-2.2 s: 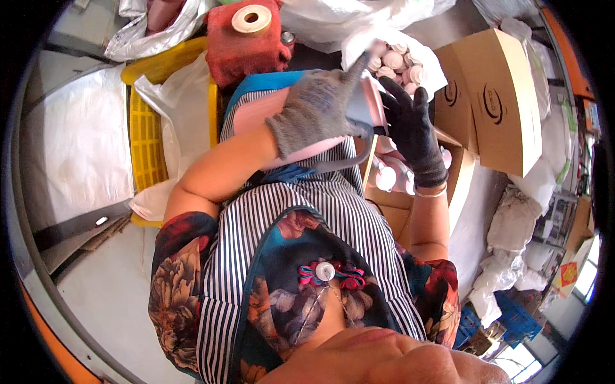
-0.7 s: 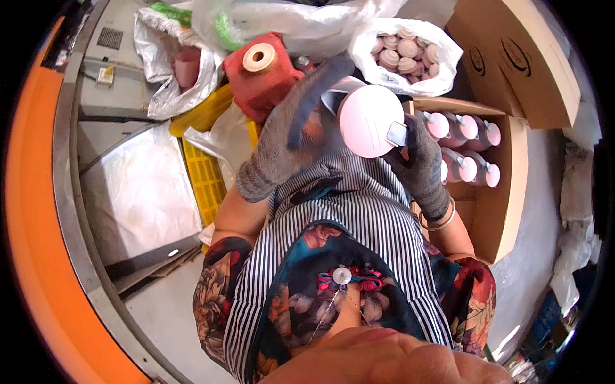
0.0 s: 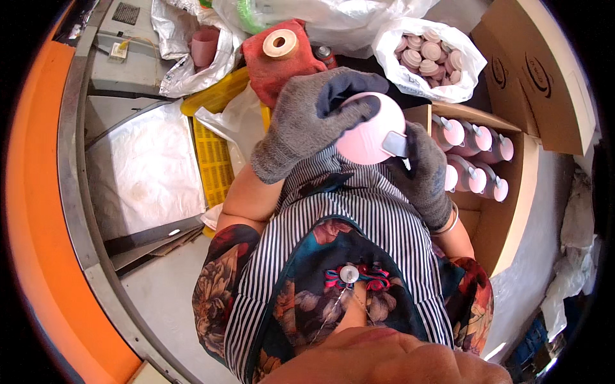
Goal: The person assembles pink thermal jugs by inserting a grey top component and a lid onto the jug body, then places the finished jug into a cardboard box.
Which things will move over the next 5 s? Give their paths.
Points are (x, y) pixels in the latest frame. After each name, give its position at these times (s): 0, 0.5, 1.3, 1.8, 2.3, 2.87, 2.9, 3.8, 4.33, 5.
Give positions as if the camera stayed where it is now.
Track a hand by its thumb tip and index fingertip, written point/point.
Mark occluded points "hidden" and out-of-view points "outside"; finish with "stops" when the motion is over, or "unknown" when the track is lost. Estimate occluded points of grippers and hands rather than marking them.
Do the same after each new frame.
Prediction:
assembled pink jug with grey handle and lid: (370, 130) (544, 206) (499, 205) (499, 204) (455, 207) stops
pink jug body: hidden hidden hidden hidden hidden (135, 119) (135, 119) (204, 117) (254, 134) (297, 139)
left hand: (371, 108)/(372, 86) (286, 60)/(294, 52) (292, 84)/(290, 75) (296, 85)/(293, 77) (279, 82)/(285, 76) (185, 175)/(199, 165) (180, 175)/(194, 165) (212, 137)/(196, 133) (303, 173)/(283, 139) (325, 116)/(319, 105)
right hand: (383, 157)/(400, 117) (530, 215)/(539, 218) (468, 212)/(470, 205) (465, 207)/(465, 207) (477, 185)/(480, 184) (403, 76)/(404, 63) (402, 78)/(403, 64) (371, 90)/(365, 76) (348, 160)/(335, 72) (342, 162)/(343, 88)

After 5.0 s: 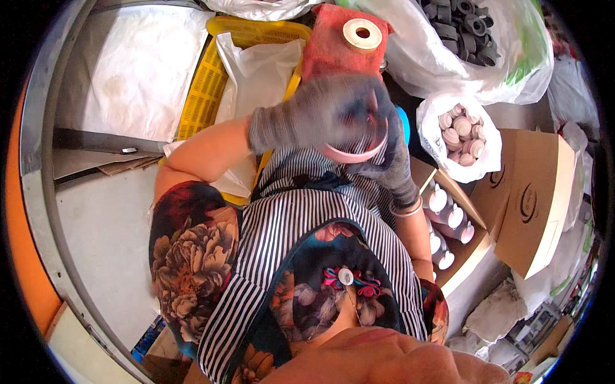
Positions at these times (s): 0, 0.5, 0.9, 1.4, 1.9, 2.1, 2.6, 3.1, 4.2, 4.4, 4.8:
pink jug body: (356, 139) (342, 137) (355, 100) (318, 100) (346, 73) (336, 79) (348, 100) (366, 63) (310, 134) (308, 137) (351, 188)
grey jug top with handle: hidden hidden hidden hidden hidden hidden hidden (430, 59) (371, 134) (367, 133) (430, 109)
clear plastic bag of grey tops: (463, 40) (463, 40) (463, 40) (463, 40) (462, 3) (450, 3) (458, 18) (476, 64) stops
left hand: (375, 127)/(370, 113) outside (318, 79)/(324, 55) (286, 77)/(291, 76) (297, 55)/(308, 56) (275, 59)/(295, 58) (288, 74)/(310, 65) (301, 60)/(320, 56) (260, 87)/(285, 66) (274, 84)/(292, 66) (356, 121)/(372, 108)
right hand: (347, 167)/(383, 104) (347, 176)/(391, 114) (346, 150)/(396, 93) (430, 32)/(435, 34) (407, 64)/(406, 57) (404, 68)/(402, 65) (402, 82)/(408, 83) (426, 66)/(426, 67) (405, 114)/(410, 100) (373, 180)/(384, 159) (485, 144)/(458, 140)

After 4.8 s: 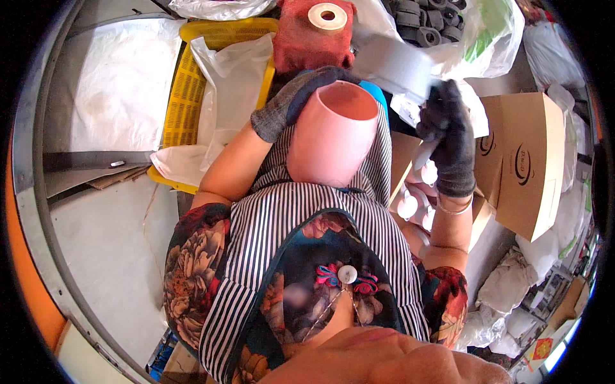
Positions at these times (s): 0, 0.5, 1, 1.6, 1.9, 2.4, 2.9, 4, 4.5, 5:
pink jug body: (332, 134) (336, 137) (335, 138) (335, 147) (335, 153) (321, 142) (286, 113) (298, 32) (301, 41) (303, 41)
grey jug top with handle: (396, 69) (362, 72) (361, 75) (348, 92) (346, 99) (313, 83) (213, 56) outside (293, 1) (301, 6)
cream disc with a centre hole: (327, 16) (327, 16) (327, 16) (327, 16) (327, 16) (327, 16) (327, 16) (393, 29) outside outside
left hand: (335, 89)/(349, 78) (338, 77)/(354, 72) (320, 59)/(340, 58) (350, 99)/(356, 84) (349, 109)/(354, 88) (308, 87)/(312, 73) (167, 97)/(241, 17) (305, 19)/outside (314, 27)/outside (311, 15)/outside
right hand: (451, 93)/(427, 94) (410, 82)/(389, 90) (403, 84)/(387, 91) (390, 104)/(382, 104) (388, 115)/(387, 110) (427, 128)/(400, 114) (324, 178)/(354, 100) (384, 15)/(387, 6) outside (356, 24)/(354, 12)

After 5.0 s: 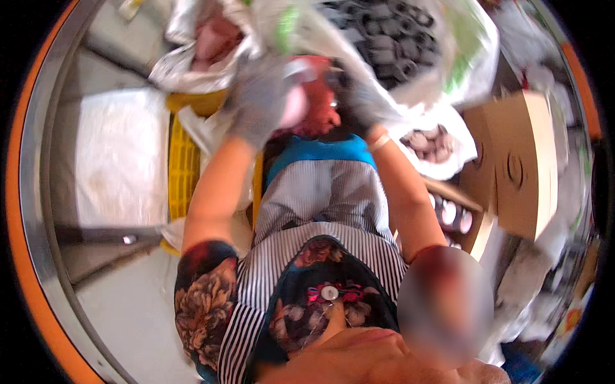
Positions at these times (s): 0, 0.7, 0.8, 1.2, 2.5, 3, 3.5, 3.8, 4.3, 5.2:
pink jug body: (290, 106) (349, 164) (346, 166) (350, 172) (362, 184) (337, 186) (376, 164) (449, 265) (410, 266) hidden
grey jug top with handle: (283, 72) (332, 133) (331, 140) (350, 138) (393, 164) (386, 179) (427, 160) (483, 270) (425, 273) hidden
round pink lid: hidden hidden hidden (431, 145) (416, 171) (418, 186) (450, 152) (498, 269) hidden hidden
cream disc with a centre hole: (288, 51) (300, 76) stops
left hand: (294, 81)/(286, 65) (312, 183)/(339, 166) (298, 196)/(327, 176) (329, 171)/(313, 130) (377, 180)/(379, 151) (358, 161)/(364, 140) (417, 176)/(426, 145) (372, 132)/(372, 110) (330, 135)/(332, 123) (289, 111)/(294, 105)
right hand: (330, 80)/(328, 69) (409, 154)/(409, 147) (399, 157)/(396, 147) (444, 146)/(438, 140) (415, 201)/(395, 202) (413, 205)/(399, 196) (436, 138)/(445, 113) (489, 253)/(494, 245) (418, 265)/(433, 262) (341, 138)/(340, 118)

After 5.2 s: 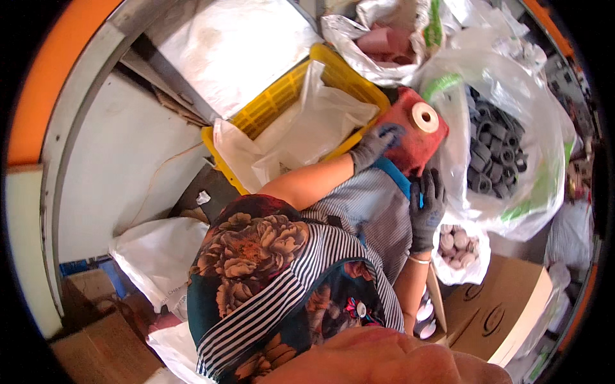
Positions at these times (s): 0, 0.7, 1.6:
left hand: (396, 133)/(402, 133) (271, 125)/(278, 125) (271, 127)/(281, 124)
right hand: (415, 187)/(427, 173) (410, 167)/(420, 156) (409, 167)/(418, 157)

